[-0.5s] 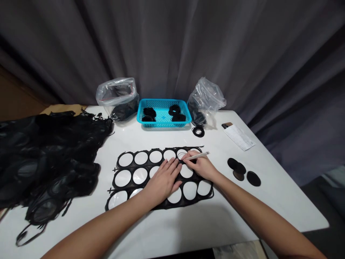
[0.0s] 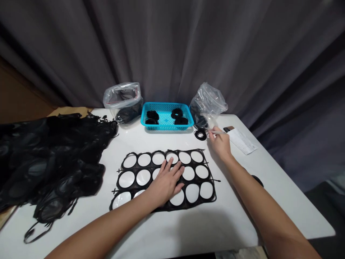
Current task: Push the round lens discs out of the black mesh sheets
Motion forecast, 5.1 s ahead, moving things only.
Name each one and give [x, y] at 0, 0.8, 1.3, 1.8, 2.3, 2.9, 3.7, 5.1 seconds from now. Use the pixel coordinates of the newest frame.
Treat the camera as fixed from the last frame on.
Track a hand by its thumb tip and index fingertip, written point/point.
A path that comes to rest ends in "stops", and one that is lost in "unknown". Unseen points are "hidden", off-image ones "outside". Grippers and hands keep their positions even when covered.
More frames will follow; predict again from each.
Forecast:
white pen-shaped tool: [218, 132] [186, 157] [186, 141] [174, 153] [169, 162] [179, 137] [155, 157] [151, 171]
bunch of thin black rings: [208, 132] [171, 158] [180, 143] [157, 160] [157, 161] [164, 147] [143, 164] [142, 165]
left hand: [183, 184]/[185, 168] [172, 185]/[172, 167] [171, 185]/[171, 168] [160, 188]/[157, 170] [160, 188]/[157, 171] [156, 190]/[154, 171] [147, 194]/[142, 174] [148, 193]/[143, 173]
right hand: [207, 132]/[209, 137] [174, 163]/[175, 165] [186, 145]/[186, 147] [162, 160]/[165, 162] [158, 167]/[160, 170] [170, 141]/[175, 145] [144, 165]/[150, 168] [144, 173]/[144, 174]

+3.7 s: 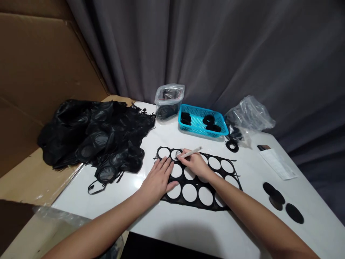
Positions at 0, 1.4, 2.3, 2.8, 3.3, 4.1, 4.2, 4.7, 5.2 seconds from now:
white pen-shaped tool: [191, 152] [184, 163] [178, 152] [177, 153] [179, 140] [176, 167] [176, 168] [169, 186] [197, 160]
bunch of thin black rings: [178, 155] [177, 155] [165, 154] [163, 154] [173, 143] [161, 170] [161, 170] [159, 170] [183, 158]
left hand: [178, 183]/[174, 164] [177, 182]/[174, 164] [169, 180]/[166, 165] [169, 181]/[166, 165] [168, 180]/[166, 166] [162, 195]/[161, 181] [161, 195]/[162, 181] [161, 195]/[162, 181] [171, 195]/[172, 180]
right hand: [180, 156]/[183, 160] [177, 163]/[177, 164] [167, 157]/[167, 158] [166, 158]/[165, 160] [178, 142]/[177, 144] [164, 174]/[165, 176] [163, 174]/[164, 177] [163, 176]/[161, 177] [185, 163]/[186, 166]

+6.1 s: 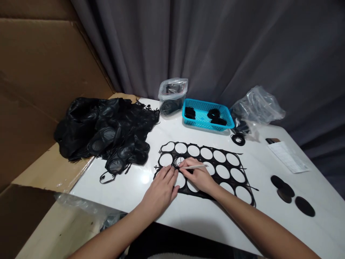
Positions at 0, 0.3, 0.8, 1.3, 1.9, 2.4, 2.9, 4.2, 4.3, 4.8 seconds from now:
white pen-shaped tool: [193, 167] [188, 156] [211, 164] [207, 172] [236, 152] [233, 163] [226, 171] [238, 158] [238, 161] [228, 167]
bunch of thin black rings: [180, 163] [184, 154] [194, 163] [193, 164] [217, 151] [210, 165] [208, 165] [219, 161] [217, 164] [211, 166]
left hand: [178, 186]/[179, 171] [177, 186]/[178, 171] [192, 187]/[193, 172] [191, 188]/[193, 174] [198, 185]/[201, 171] [205, 188]/[208, 174] [204, 188]/[208, 173] [218, 168]/[222, 155] [215, 163]/[219, 151] [203, 188]/[208, 173]
right hand: [182, 169]/[183, 172] [190, 155]/[188, 157] [198, 166]/[199, 169] [196, 172]/[196, 175] [221, 153]/[222, 156] [216, 165]/[216, 168] [212, 170]/[214, 175] [225, 166]/[226, 166] [226, 168]/[226, 168] [212, 168]/[217, 173]

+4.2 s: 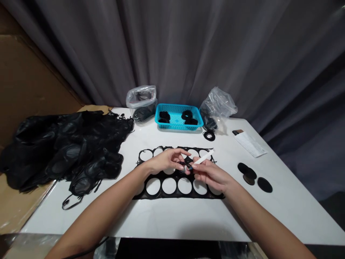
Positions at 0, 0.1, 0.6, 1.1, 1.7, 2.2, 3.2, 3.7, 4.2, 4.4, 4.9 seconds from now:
white pen-shaped tool: [203, 158] [203, 160] [199, 167] [193, 179] [218, 159] [211, 169] [220, 147] [252, 163] [247, 162] [252, 162] [229, 170]
bunch of thin black rings: [188, 163] [187, 166] [184, 168] [184, 168] [202, 158] [197, 165] [212, 144] [227, 158] [225, 163] [232, 156] [222, 162]
left hand: [186, 170]/[191, 156] [184, 165]/[189, 153] [180, 192]/[183, 177] [178, 192]/[183, 176] [192, 190]/[194, 174] [190, 191]/[197, 175] [189, 190]/[196, 176] [205, 185]/[209, 172] [201, 185]/[206, 172] stops
right hand: [192, 167]/[195, 167] [192, 169]/[196, 169] [185, 170]/[191, 174] [185, 176]/[186, 180] [202, 162]/[208, 166] [199, 170]/[202, 175] [216, 147]/[217, 151] [233, 156]/[234, 154] [232, 160]/[235, 161] [234, 157]/[238, 158] [213, 169]/[215, 173]

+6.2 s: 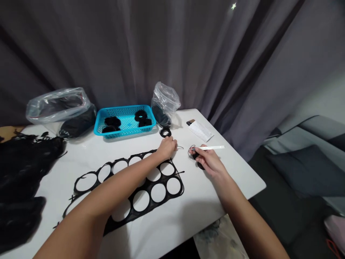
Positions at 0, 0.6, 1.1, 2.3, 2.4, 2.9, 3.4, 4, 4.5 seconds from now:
white pen-shaped tool: [211, 147] hidden hidden [188, 189] [197, 167] [182, 181] [176, 196] [174, 190] [174, 175]
bunch of thin black rings: [194, 152] [197, 158] [194, 170] [189, 184] [189, 166] [172, 191] [172, 193] [172, 177] [154, 191]
left hand: [176, 148]/[175, 148] [178, 148]/[180, 143] [178, 186]/[184, 180] [167, 218]/[173, 200] [167, 217]/[173, 200] [156, 234]/[158, 208] [158, 234]/[159, 210] [156, 234]/[159, 209] [148, 214]/[147, 187]
right hand: [194, 148]/[198, 150] [199, 158]/[196, 154] [198, 164]/[199, 164] [179, 192]/[175, 186] [189, 174]/[186, 172] [164, 191]/[171, 191] [162, 206]/[163, 208] [171, 186]/[169, 187] [156, 193]/[165, 189]

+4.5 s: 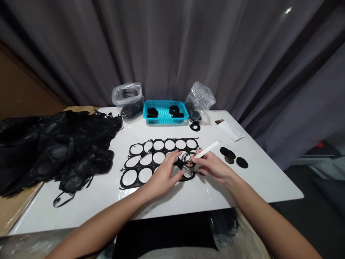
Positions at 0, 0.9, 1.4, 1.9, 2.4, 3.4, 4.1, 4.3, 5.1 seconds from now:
white pen-shaped tool: [206, 150] [189, 169] [186, 180] [198, 138] [171, 171] [175, 142] [158, 181] [160, 184] [163, 160]
bunch of thin black rings: [188, 159] [183, 164] [182, 167] [190, 142] [166, 169] [166, 149] [147, 180] [146, 181] [151, 170]
left hand: [182, 173]/[183, 155] [171, 198]/[174, 183] [169, 198]/[174, 183] [168, 202]/[172, 184] [163, 206]/[160, 188] [157, 208]/[155, 189] [150, 208]/[146, 192] [150, 209]/[146, 192] [146, 172]/[149, 175]
right hand: [191, 159]/[196, 161] [176, 177]/[177, 179] [176, 183]/[175, 183] [184, 144]/[189, 146] [160, 180]/[165, 182] [164, 150]/[170, 151] [148, 188]/[151, 191] [148, 186]/[153, 189] [151, 170]/[159, 168]

